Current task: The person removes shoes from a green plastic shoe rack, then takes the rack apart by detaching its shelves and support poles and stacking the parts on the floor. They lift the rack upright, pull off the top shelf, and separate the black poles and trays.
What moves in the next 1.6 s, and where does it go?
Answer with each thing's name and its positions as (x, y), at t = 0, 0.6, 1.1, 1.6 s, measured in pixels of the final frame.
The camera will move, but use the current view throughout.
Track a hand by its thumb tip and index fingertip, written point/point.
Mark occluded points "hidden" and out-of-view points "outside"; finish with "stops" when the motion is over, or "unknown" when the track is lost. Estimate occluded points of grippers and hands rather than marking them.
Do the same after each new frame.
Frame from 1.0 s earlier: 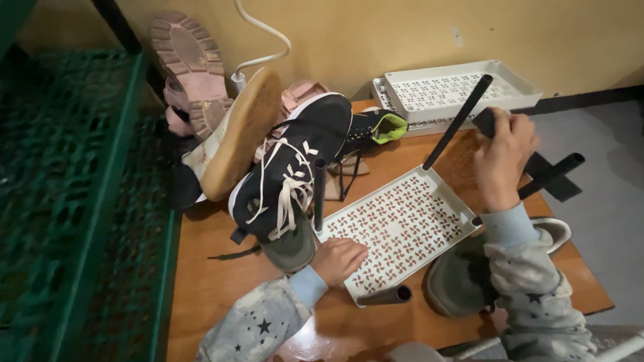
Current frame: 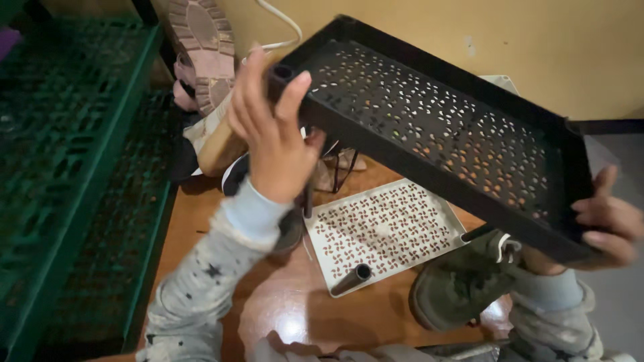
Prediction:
black perforated plastic tray: (433, 136) (445, 104) (443, 99) (437, 114)
left hand: (317, 118)/(299, 79) (291, 121)/(282, 87) (289, 121)/(276, 83) (302, 148)/(301, 121)
right hand: (548, 193)/(581, 219) (563, 106)/(607, 97) (549, 111)/(611, 99) (529, 142)/(603, 114)

